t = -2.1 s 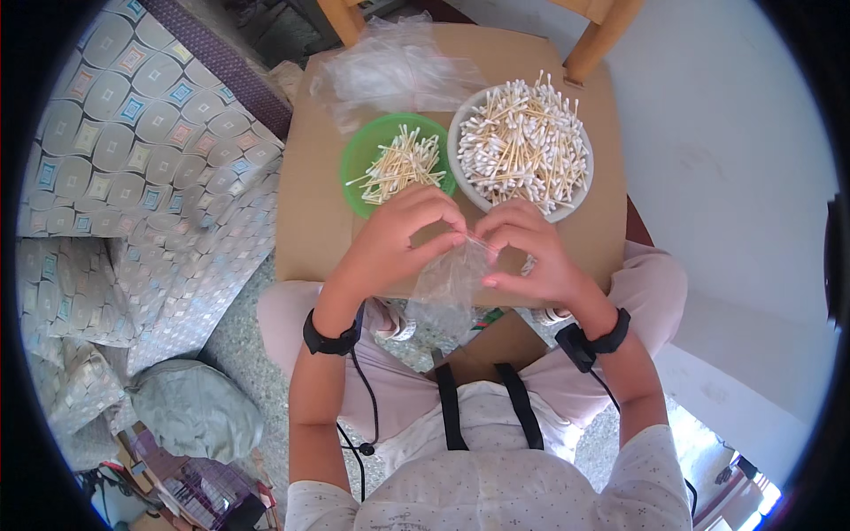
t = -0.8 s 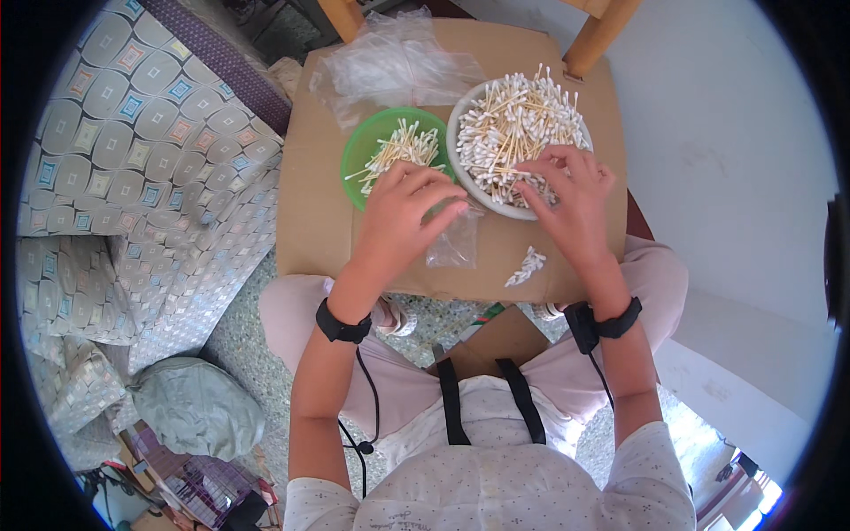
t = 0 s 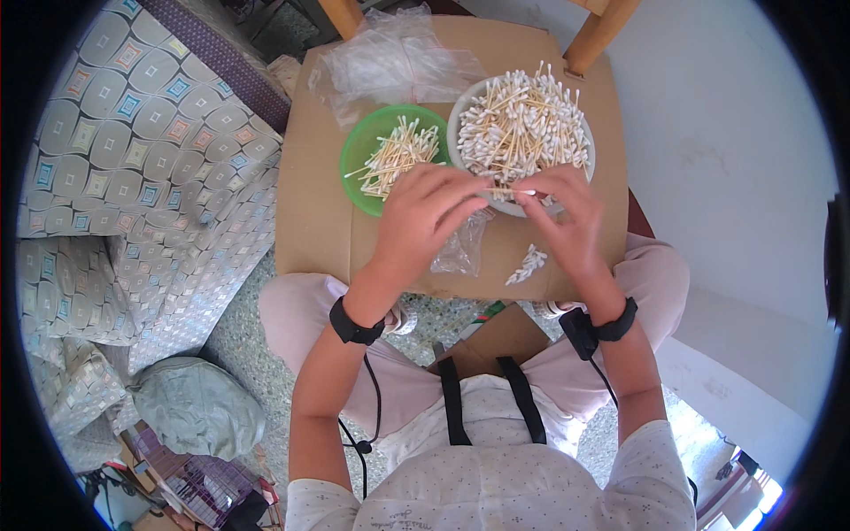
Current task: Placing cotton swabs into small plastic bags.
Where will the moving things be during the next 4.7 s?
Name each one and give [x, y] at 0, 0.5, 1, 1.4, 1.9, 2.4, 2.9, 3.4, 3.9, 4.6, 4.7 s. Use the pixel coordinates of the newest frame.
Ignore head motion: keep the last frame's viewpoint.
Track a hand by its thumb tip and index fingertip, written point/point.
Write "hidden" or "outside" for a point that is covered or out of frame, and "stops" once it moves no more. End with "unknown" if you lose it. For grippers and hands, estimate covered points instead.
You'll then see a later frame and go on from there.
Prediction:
small clear plastic zip bag: [460, 247] [464, 250] [460, 249] [460, 245] [456, 241] [458, 232] [458, 262] [459, 260] [465, 241] [476, 239] [476, 236]
wooden cotton swab: [506, 191] [505, 203] [480, 210] [480, 196] [461, 192] [456, 185] [468, 205] [462, 219] [475, 216] [486, 226] [482, 222]
left hand: [481, 207]/[480, 173] [492, 223]/[483, 214] [476, 214]/[472, 203] [465, 203]/[464, 191] [446, 185]/[450, 180] [452, 188]/[446, 179] [458, 195]/[451, 188] [447, 211]/[445, 204] [456, 216]/[456, 206] [472, 225]/[480, 206] [467, 219]/[475, 202]
right hand: [522, 195]/[520, 185] [514, 205]/[513, 193] [489, 223]/[490, 211] [503, 207]/[503, 194] [499, 219]/[497, 207] [463, 255]/[486, 231] [471, 243]/[478, 228] [474, 242]/[483, 217] [482, 235]/[494, 195] [490, 227]/[501, 178] [487, 229]/[500, 177]

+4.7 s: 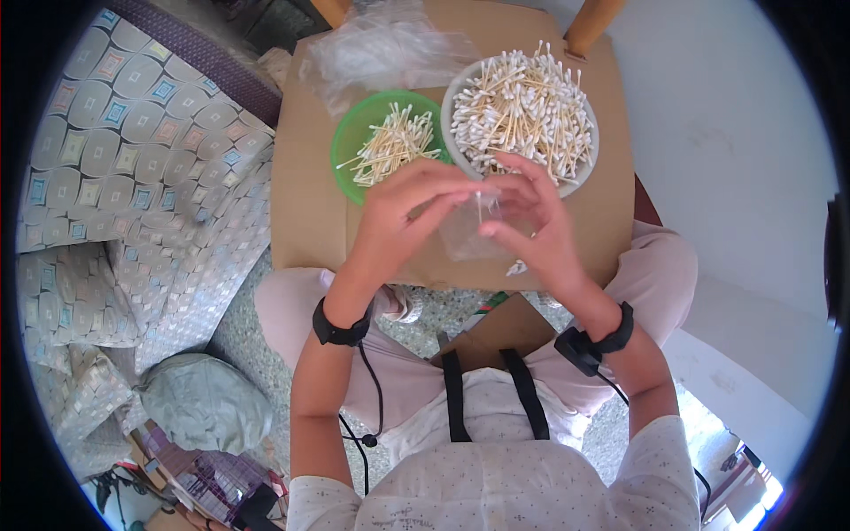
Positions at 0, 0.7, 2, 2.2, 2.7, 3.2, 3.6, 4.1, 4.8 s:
small clear plastic zip bag: [473, 226] [478, 192] [479, 168] [479, 169] [457, 173] [448, 207] [472, 191] [489, 181] [497, 175]
green plastic bowl of cotton swabs: [388, 147] [388, 147] [388, 147] [388, 147] [388, 147] [388, 147] [390, 149] [397, 174] [410, 197]
wooden cotton swab: [479, 211] [475, 217] [459, 183] [457, 183] [426, 167] [432, 195] [454, 176] hidden hidden
left hand: [463, 208]/[471, 190] [451, 182]/[433, 131] [466, 198]/[455, 181] [466, 200]/[453, 180] [428, 187]/[423, 168] [405, 175]/[406, 159] [418, 219]/[413, 192] [413, 237]/[416, 222] [447, 212]/[434, 157]
right hand: [485, 218]/[498, 163] [471, 230]/[471, 200] [496, 200]/[506, 191] [500, 200]/[511, 191] [515, 189]/[496, 157] [481, 223]/[479, 203] [488, 207]/[495, 202] [512, 183]/[505, 183] [532, 178]/[530, 179]

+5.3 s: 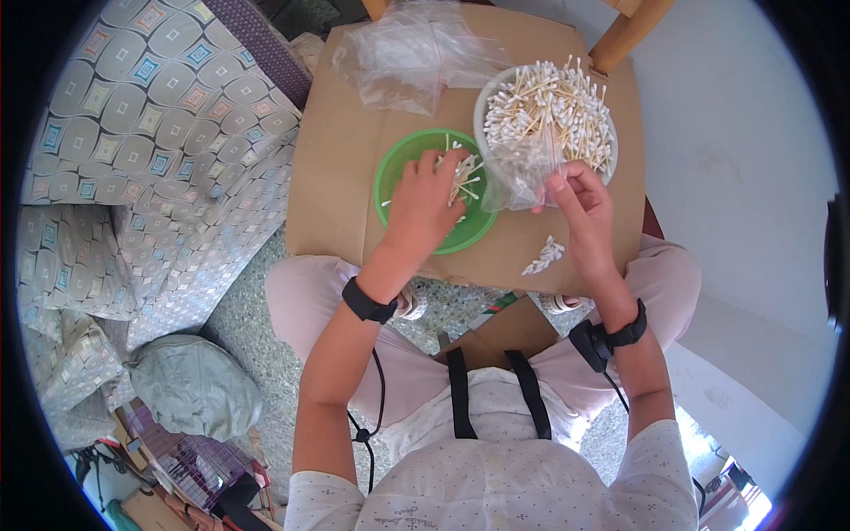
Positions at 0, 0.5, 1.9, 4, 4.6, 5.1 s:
small clear plastic zip bag: [517, 177] [510, 179] [498, 180] [509, 205] stops
left hand: [454, 204]/[462, 157] [446, 191]/[438, 148] [478, 186]/[472, 173] [488, 188]/[488, 182] stops

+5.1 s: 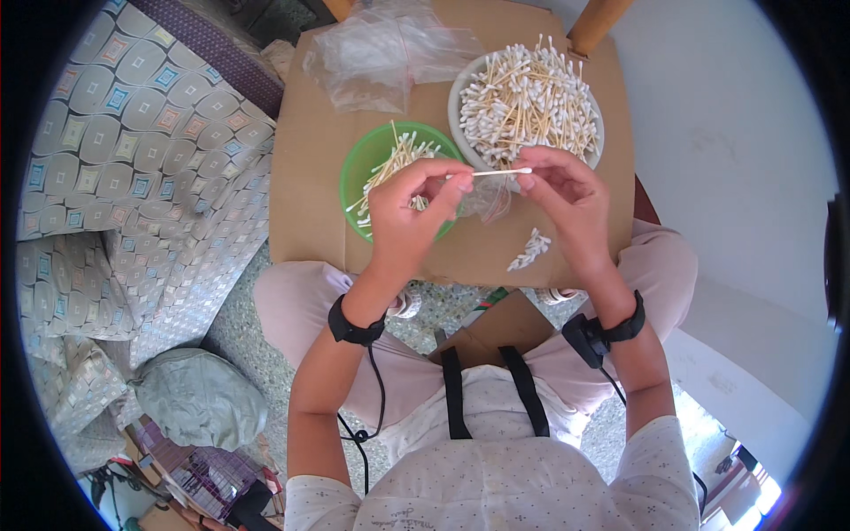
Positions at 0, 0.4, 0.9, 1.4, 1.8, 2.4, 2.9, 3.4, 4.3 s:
small clear plastic zip bag: [486, 198] [485, 197] [488, 198] [483, 199] [481, 198] [491, 197] [481, 181] [487, 185] [503, 187]
wooden cotton swab: [494, 173] [490, 173] [505, 185] [489, 176] [485, 174] [517, 155] [522, 156] [495, 179] [514, 163]
left hand: [463, 182]/[465, 173] [463, 185]/[464, 172] [486, 206]/[481, 190] [455, 186]/[450, 172] [457, 182]/[450, 167] [479, 233]/[503, 176] [476, 204]/[478, 162] [485, 208]/[480, 162] [460, 186]/[456, 137]
right hand: [520, 184]/[517, 156] [522, 181]/[515, 161] [521, 182]/[514, 161] [506, 191]/[507, 176] [510, 188]/[506, 174] [541, 160]/[537, 145] [539, 161]/[546, 147] [512, 188]/[515, 174] [546, 155]/[547, 139]

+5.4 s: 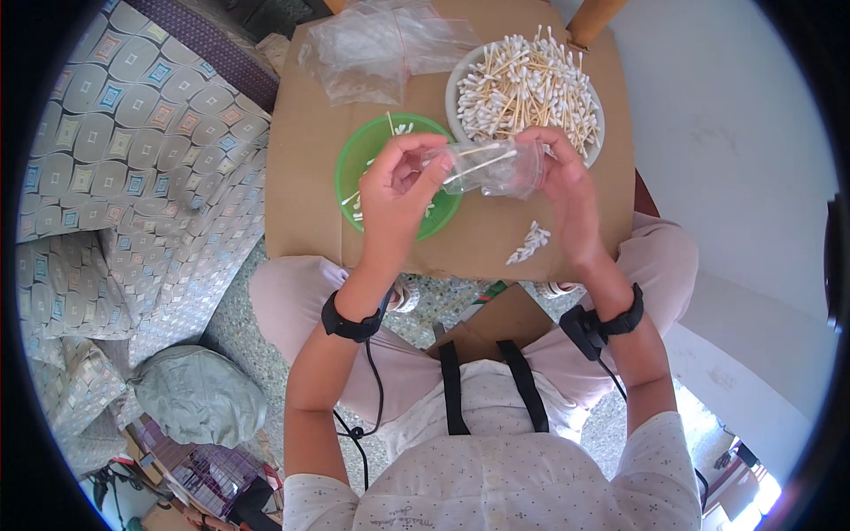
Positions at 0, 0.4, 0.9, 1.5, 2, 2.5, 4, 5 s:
small clear plastic zip bag: [491, 169] [500, 161] [509, 150] [492, 153] [492, 153] [493, 158] [483, 179] [456, 174]
wooden cotton swab: [479, 166] [492, 179] [493, 159] hidden hidden hidden hidden hidden
left hand: [450, 165]/[443, 139] [469, 176]/[436, 115] [469, 177]/[456, 133] [435, 159]/[437, 133] [415, 155]/[418, 138] [448, 170]/[450, 145] [483, 201]/[480, 163] [441, 170]/[443, 156]
right hand: [544, 165]/[524, 137] [535, 155]/[537, 129] [538, 147]/[543, 122] [521, 171]/[523, 134] [527, 170]/[528, 137] [534, 158]/[530, 136] [503, 169]/[501, 159] [535, 144]/[544, 130]

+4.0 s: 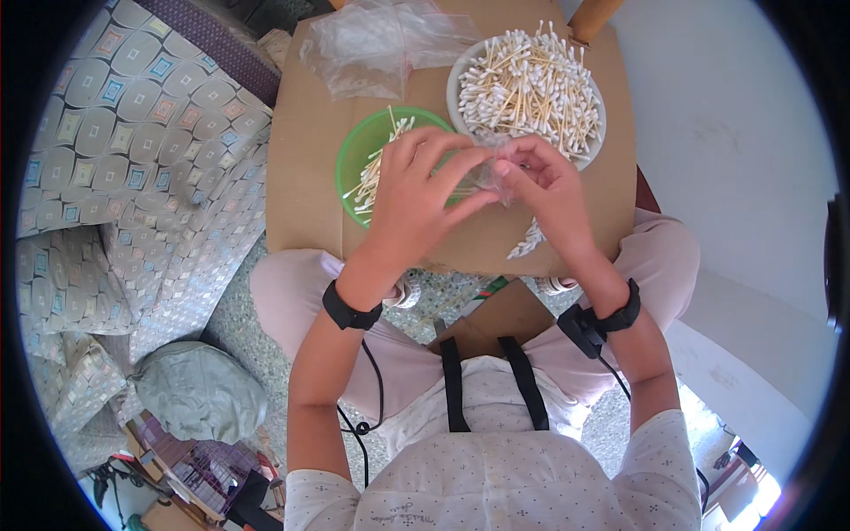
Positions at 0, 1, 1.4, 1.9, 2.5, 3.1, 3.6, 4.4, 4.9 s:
small clear plastic zip bag: [486, 173] [459, 167] [461, 162] [461, 162] [461, 162] [461, 162] [461, 162] [461, 162] [472, 163]
wooden cotton swab: hidden hidden hidden hidden [577, 126] [505, 170] [479, 168] [501, 151] [507, 152]
left hand: [486, 195]/[484, 157] [444, 164]/[446, 150] [442, 171]/[449, 128] [429, 150]/[433, 115] [463, 171]/[456, 121] [489, 189]/[485, 182] [469, 175]/[464, 163] [469, 167]/[472, 157] [476, 196]/[475, 113]
right hand: [506, 163]/[504, 154] [538, 139]/[548, 126] [538, 139]/[542, 130] [550, 128]/[553, 123] [587, 130]/[589, 125] [504, 177]/[502, 156] [493, 181]/[494, 169] [518, 161]/[514, 144] [525, 151]/[525, 133]

